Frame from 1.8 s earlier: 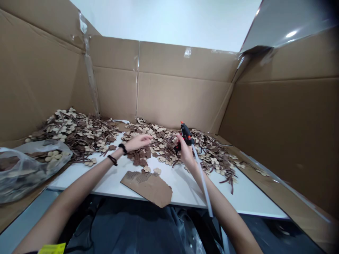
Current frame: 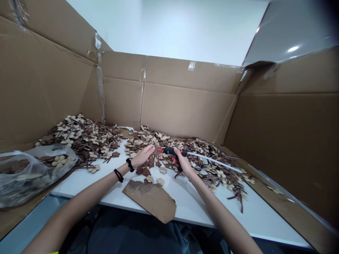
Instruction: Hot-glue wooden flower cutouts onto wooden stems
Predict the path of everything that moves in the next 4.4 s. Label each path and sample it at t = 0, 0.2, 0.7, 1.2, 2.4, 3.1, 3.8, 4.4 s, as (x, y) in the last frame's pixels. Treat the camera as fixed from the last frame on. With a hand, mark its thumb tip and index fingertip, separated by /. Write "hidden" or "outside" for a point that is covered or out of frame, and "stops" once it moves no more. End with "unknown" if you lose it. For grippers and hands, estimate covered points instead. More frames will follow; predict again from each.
black and orange hot glue gun: (172, 152) (172, 152) (172, 149) (174, 149) (182, 147) (178, 149) (174, 150) (170, 152)
wooden flower with stem: (156, 152) (157, 151) (160, 155) (163, 159) (168, 154) (165, 157) (164, 159) (162, 160)
left hand: (155, 147)/(155, 152) (155, 147)/(155, 152) (158, 152)/(156, 157) (159, 157)/(159, 161) (164, 162)/(162, 163) (164, 158)/(159, 160) (163, 159)/(158, 160) (164, 163)/(161, 163)
right hand: (175, 147)/(175, 160) (175, 147)/(175, 160) (167, 155)/(167, 155) (167, 156)/(168, 156) (173, 150)/(174, 151) (169, 154)/(170, 155) (167, 156)/(167, 155) (164, 160)/(165, 158)

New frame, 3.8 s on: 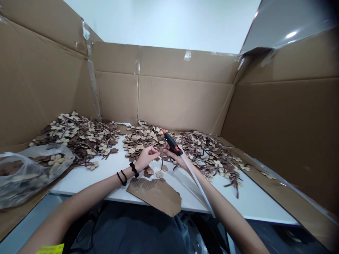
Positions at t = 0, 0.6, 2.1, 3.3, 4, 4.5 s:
black and orange hot glue gun: (172, 143) (168, 146) (227, 97) (181, 108) (182, 109) (184, 107)
right hand: (165, 150)/(165, 149) (162, 154)/(163, 151) (218, 94)/(209, 103) (184, 102)/(177, 119) (185, 103)/(183, 120) (181, 103)/(184, 117)

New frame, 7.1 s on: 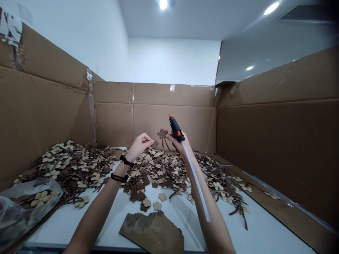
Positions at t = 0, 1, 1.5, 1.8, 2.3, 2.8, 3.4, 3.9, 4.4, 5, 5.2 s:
black and orange hot glue gun: (176, 128) (170, 130) (168, 132) (167, 133) (167, 132) (166, 133) (183, 128) (187, 126) (177, 132) (173, 136) (173, 136)
wooden flower with stem: (163, 135) (158, 136) (157, 139) (156, 141) (157, 140) (156, 140) (130, 147) hidden hidden hidden hidden
brown wooden flower cutout: (155, 145) (157, 136) (156, 139) (156, 139) (157, 139) (156, 139) (130, 147) hidden hidden hidden hidden
wooden flower with stem: hidden hidden hidden hidden hidden hidden hidden hidden (153, 158) (153, 140) (153, 140)
left hand: (156, 141)/(151, 142) (155, 136)/(153, 138) (156, 136)/(152, 140) (155, 137)/(152, 139) (157, 137)/(151, 138) (157, 139)/(156, 142) (129, 143)/(130, 144) unknown
right hand: (166, 135)/(171, 135) (161, 137)/(165, 137) (159, 139)/(163, 139) (159, 141)/(163, 140) (158, 140)/(162, 140) (158, 142)/(162, 139) (172, 135)/(176, 135) (176, 131)/(177, 131) (171, 132)/(171, 138) (175, 128)/(173, 146) (175, 129)/(174, 145)

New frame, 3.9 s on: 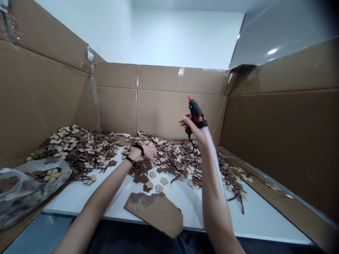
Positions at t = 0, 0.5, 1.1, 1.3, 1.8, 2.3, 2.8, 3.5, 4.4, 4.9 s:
black and orange hot glue gun: (197, 113) (185, 119) (180, 123) (180, 122) (181, 122) (180, 122) (180, 119) (186, 116) (183, 116) (178, 116)
wooden flower with stem: hidden (157, 145) (160, 126) (160, 126) (159, 126) (158, 127) (164, 131) (169, 128) (166, 125) (164, 127)
right hand: (184, 117)/(185, 118) (179, 118)/(177, 125) (184, 114)/(180, 133) (184, 114)/(181, 132) (185, 114)/(183, 131) (180, 117)/(184, 131) (170, 129)/(173, 128) (175, 124)/(179, 124) (172, 122)/(175, 122) (169, 124)/(172, 123)

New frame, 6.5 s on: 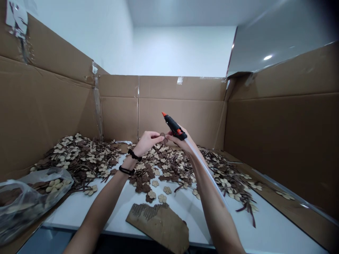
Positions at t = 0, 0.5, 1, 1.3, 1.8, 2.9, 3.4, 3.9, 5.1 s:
black and orange hot glue gun: (174, 126) (183, 122) (189, 120) (186, 122) (181, 128) (177, 130) (177, 129) (178, 127) (190, 120)
wooden flower with stem: (164, 138) (132, 123) hidden hidden hidden hidden hidden hidden hidden
brown wooden flower cutout: (164, 138) (132, 123) hidden hidden hidden hidden hidden hidden hidden
wooden flower with stem: hidden hidden hidden (178, 175) (159, 132) (157, 132) (157, 132) (164, 138) (173, 128)
left hand: (165, 137)/(163, 143) (131, 131)/(132, 133) (175, 169)/(173, 171) (176, 178)/(175, 177) (157, 131)/(159, 132) (156, 128)/(158, 134) (155, 127)/(156, 134) (163, 134)/(163, 139) (165, 153)/(163, 155)
right hand: (165, 135)/(169, 133) (174, 130)/(179, 129) (178, 127)/(182, 126) (175, 127)/(178, 126) (178, 127)/(176, 136) (177, 127)/(181, 140) (175, 127)/(182, 138) (168, 134)/(171, 134) (179, 127)/(183, 126)

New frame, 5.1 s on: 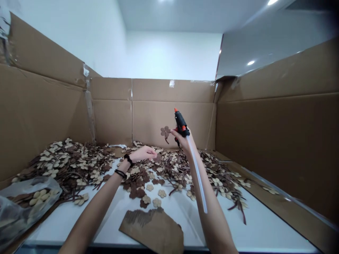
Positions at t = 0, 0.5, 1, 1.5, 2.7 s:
black and orange hot glue gun: (181, 123) (172, 128) (168, 130) (166, 132) (164, 131)
wooden flower with stem: (165, 132) (160, 138) (158, 141) stops
brown wooden flower cutout: (158, 158) (157, 141) stops
left hand: (159, 157)/(156, 159) (155, 137)/(155, 140) (155, 139)/(155, 141) (155, 140)/(153, 141) (156, 142)/(155, 145)
right hand: (171, 130)/(175, 129) (165, 135)/(168, 134) (163, 138)/(165, 136) (159, 140)/(164, 138) (157, 140)/(162, 137)

